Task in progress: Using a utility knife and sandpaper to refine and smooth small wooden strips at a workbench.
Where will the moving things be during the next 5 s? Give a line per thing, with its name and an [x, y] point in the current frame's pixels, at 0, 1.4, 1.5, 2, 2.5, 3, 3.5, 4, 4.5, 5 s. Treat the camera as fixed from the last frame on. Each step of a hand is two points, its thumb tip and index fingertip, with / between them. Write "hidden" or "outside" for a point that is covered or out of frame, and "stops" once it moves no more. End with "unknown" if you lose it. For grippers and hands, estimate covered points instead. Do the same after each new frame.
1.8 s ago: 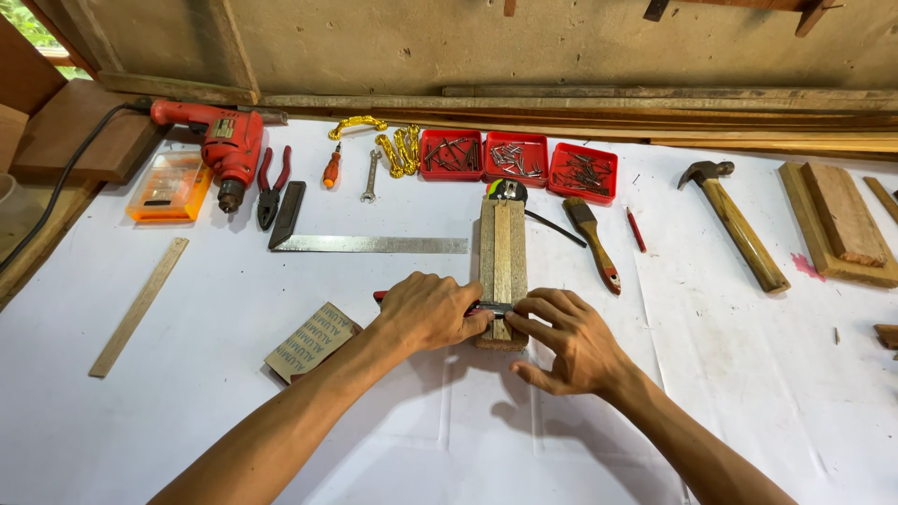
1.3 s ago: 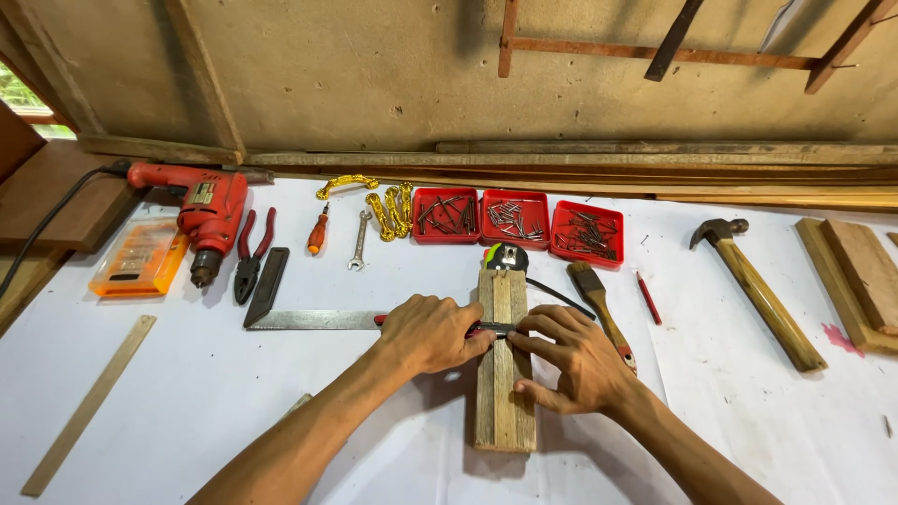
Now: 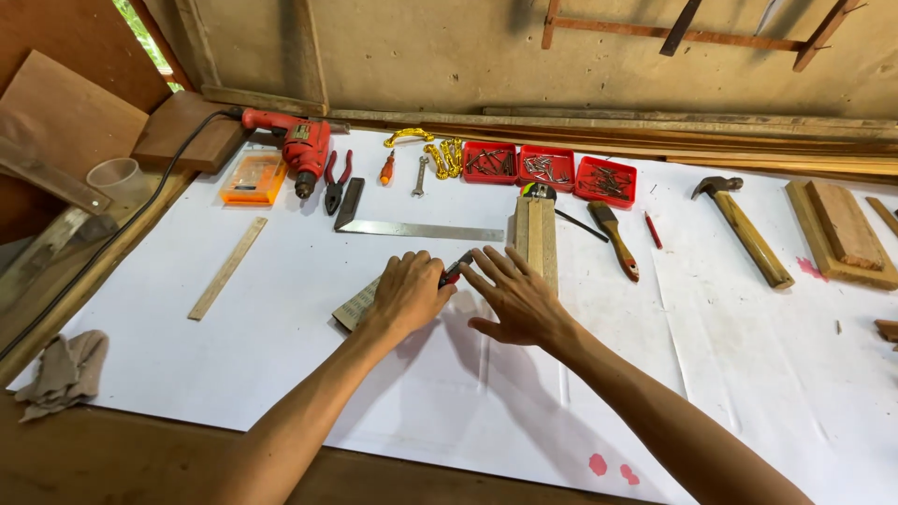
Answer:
red utility knife: [446, 278] [423, 315] [423, 315] [423, 315] [423, 315] [423, 315] [423, 315] [423, 315] [423, 315] [389, 312]
thin patterned wooden strip: [535, 241] [544, 242] [545, 243] [550, 230] [548, 223] [542, 256] [539, 250] [539, 246] stops
left hand: [452, 290]/[436, 280] [547, 317]/[532, 294] [549, 318]/[531, 299] [506, 229]/[507, 236] [487, 224]/[489, 231] [528, 277]/[526, 271] [536, 280]/[533, 262] [540, 287]/[533, 266] [479, 273]/[473, 258] [409, 322]/[402, 308]
right hand: [467, 325]/[463, 263] [554, 316]/[549, 265] [555, 314]/[551, 266] [560, 276]/[565, 231] [571, 231]/[577, 224] [552, 256]/[550, 228] [551, 297]/[545, 252] [538, 306]/[545, 253] [499, 291]/[495, 255] [426, 318]/[412, 298]

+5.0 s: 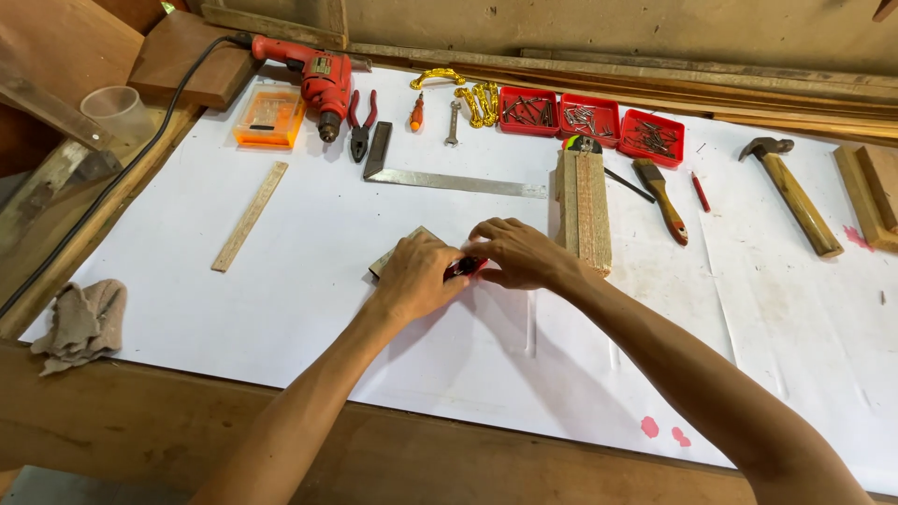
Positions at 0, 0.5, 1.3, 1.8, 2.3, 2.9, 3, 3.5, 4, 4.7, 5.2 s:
red utility knife: [455, 271] [480, 277] [565, 256] [559, 243] [569, 232] [545, 212] [541, 215] [546, 235] [548, 248] [547, 247] [557, 197]
left hand: [465, 282]/[457, 267] [482, 286]/[487, 268] [581, 261]/[545, 259] [578, 250]/[545, 249] [585, 244]/[561, 238] [586, 208]/[553, 227] [581, 213]/[548, 232] [594, 235]/[556, 253] [594, 249]/[555, 266] [591, 244]/[551, 265] [596, 196]/[558, 215]
right hand: [478, 279]/[462, 257] [502, 289]/[504, 265] [611, 273]/[607, 250] [598, 270]/[605, 233] [601, 267]/[602, 199] [611, 233]/[603, 182] [612, 231]/[603, 181] [612, 229]/[602, 183] [611, 228]/[600, 186] [610, 230]/[599, 188] [598, 251]/[602, 179]

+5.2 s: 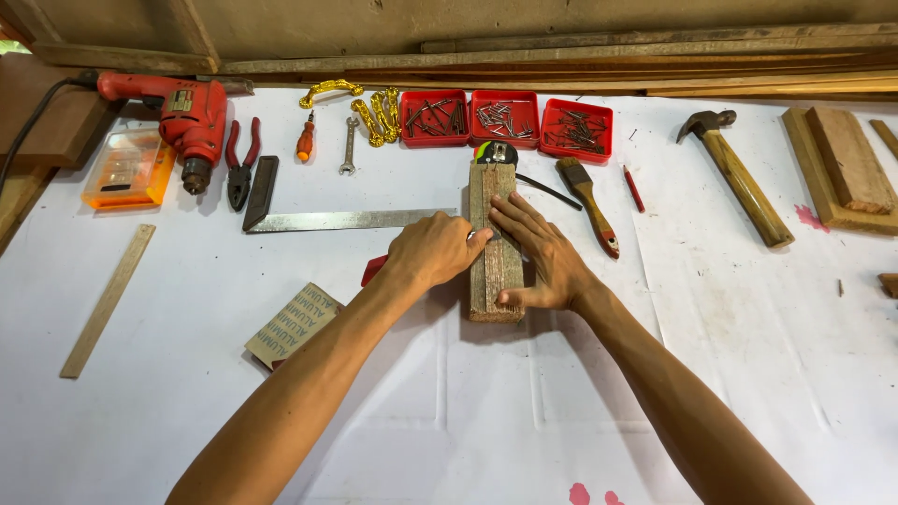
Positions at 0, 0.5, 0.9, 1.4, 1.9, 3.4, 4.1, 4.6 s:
red utility knife: [432, 252] [424, 298] [425, 275] [423, 276] [422, 268] [424, 290] [429, 233] [427, 290]
left hand: [491, 232]/[456, 256] [494, 287]/[454, 307] [493, 254]/[458, 277] [490, 258]/[455, 281] [488, 254]/[449, 276] [490, 275]/[449, 300] [484, 206]/[452, 231] [498, 275]/[453, 301]
right hand: [496, 303]/[496, 210] [514, 243]/[496, 211] [510, 236]/[494, 213] [508, 239]/[492, 215] [511, 239]/[493, 216] [512, 239]/[493, 216] [523, 234]/[506, 188] [519, 239]/[495, 210]

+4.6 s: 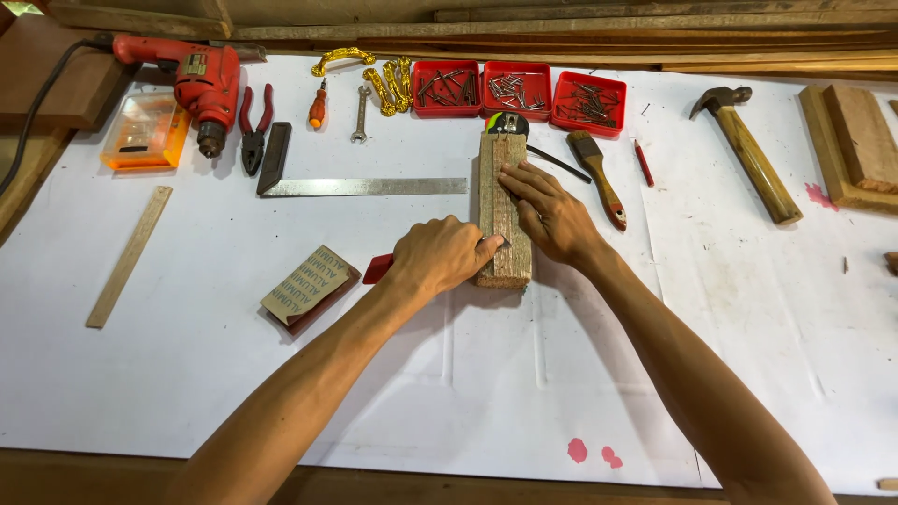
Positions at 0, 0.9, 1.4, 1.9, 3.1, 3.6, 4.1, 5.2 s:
red utility knife: [434, 257] [242, 282] [228, 286] [217, 302] stops
folded sandpaper: [309, 288] [309, 288] [309, 288] [306, 283] [509, 260] [487, 247] [497, 171] [493, 163]
left hand: [503, 239]/[458, 264] [265, 281]/[262, 275] [222, 287]/[219, 258] [270, 303]/[250, 272] [513, 313]/[505, 259] [480, 286]/[499, 252] [500, 188]/[501, 174] [496, 182]/[502, 159]
right hand: [525, 204]/[502, 175] [321, 286]/[290, 242] [280, 283]/[261, 238] [305, 324]/[262, 262] [514, 310]/[522, 255] [535, 218]/[511, 203] [504, 255]/[528, 138] [502, 262]/[527, 160]

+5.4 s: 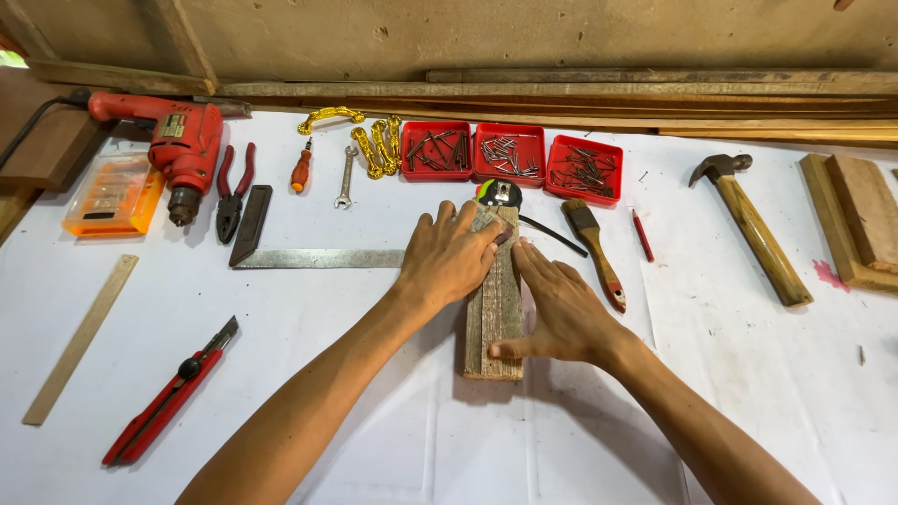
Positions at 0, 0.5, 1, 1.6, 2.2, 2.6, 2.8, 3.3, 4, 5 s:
folded sandpaper: [490, 229] [473, 302] [475, 259] [479, 246] [474, 276] [481, 226] [481, 233] [473, 304] [482, 226] [540, 280]
thin patterned wooden strip: [491, 296] [488, 280] [486, 295] [486, 298] [482, 297] [483, 296] [484, 294] [487, 290] [488, 297] [512, 360]
left hand: [490, 249]/[493, 223] [469, 342]/[480, 310] [481, 293]/[482, 267] [478, 280]/[487, 258] [478, 318]/[484, 292] [485, 254]/[488, 232] [482, 265]/[489, 243] [473, 350]/[484, 330] [487, 251]/[491, 229] [549, 350]/[532, 313]
right hand: [493, 358]/[524, 243] [492, 357]/[514, 253] [490, 355]/[506, 243] [488, 354]/[513, 241] [486, 360]/[503, 257] [483, 355]/[513, 244] [484, 351]/[521, 246] [488, 364]/[502, 260] [489, 355]/[518, 250] [572, 374]/[568, 307]

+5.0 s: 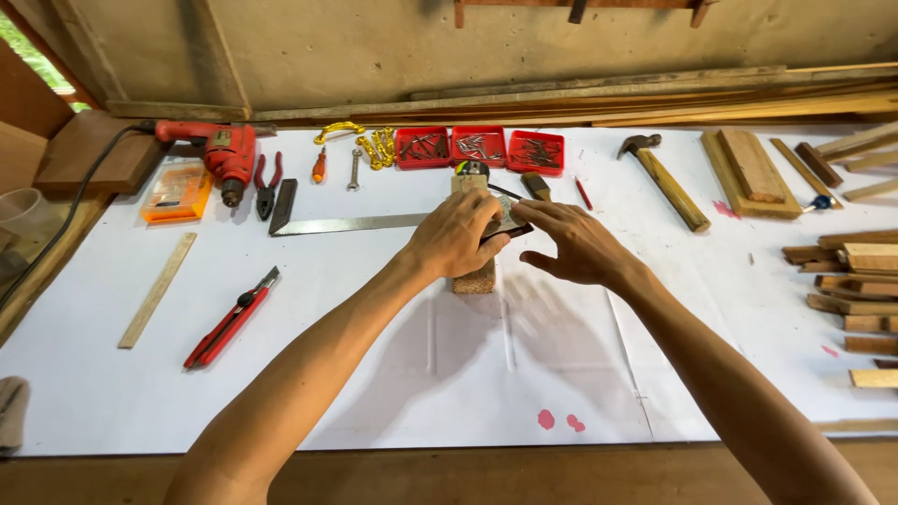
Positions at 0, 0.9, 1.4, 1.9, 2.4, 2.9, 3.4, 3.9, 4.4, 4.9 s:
folded sandpaper: [504, 219] [585, 281] [559, 298] stops
thin patterned wooden strip: [473, 267] [473, 267] [473, 267] [473, 267] [460, 220] [455, 222] [449, 220] [456, 226] [455, 229] [466, 265]
left hand: [506, 240]/[492, 218] [594, 308]/[581, 282] [516, 274]/[510, 254] [460, 230]/[456, 209] [460, 228]/[452, 224] [469, 224]/[450, 221] [457, 217]/[443, 213] [460, 223]/[458, 222] [459, 223]/[451, 213] [505, 225]/[495, 206]
right hand: [524, 257]/[514, 206] [612, 299]/[605, 281] [542, 266]/[534, 236] [479, 234]/[469, 206] [471, 250]/[470, 211] [465, 261]/[458, 203] [462, 262]/[464, 206] [468, 274]/[461, 210] [463, 289]/[460, 220] [523, 281]/[515, 217]

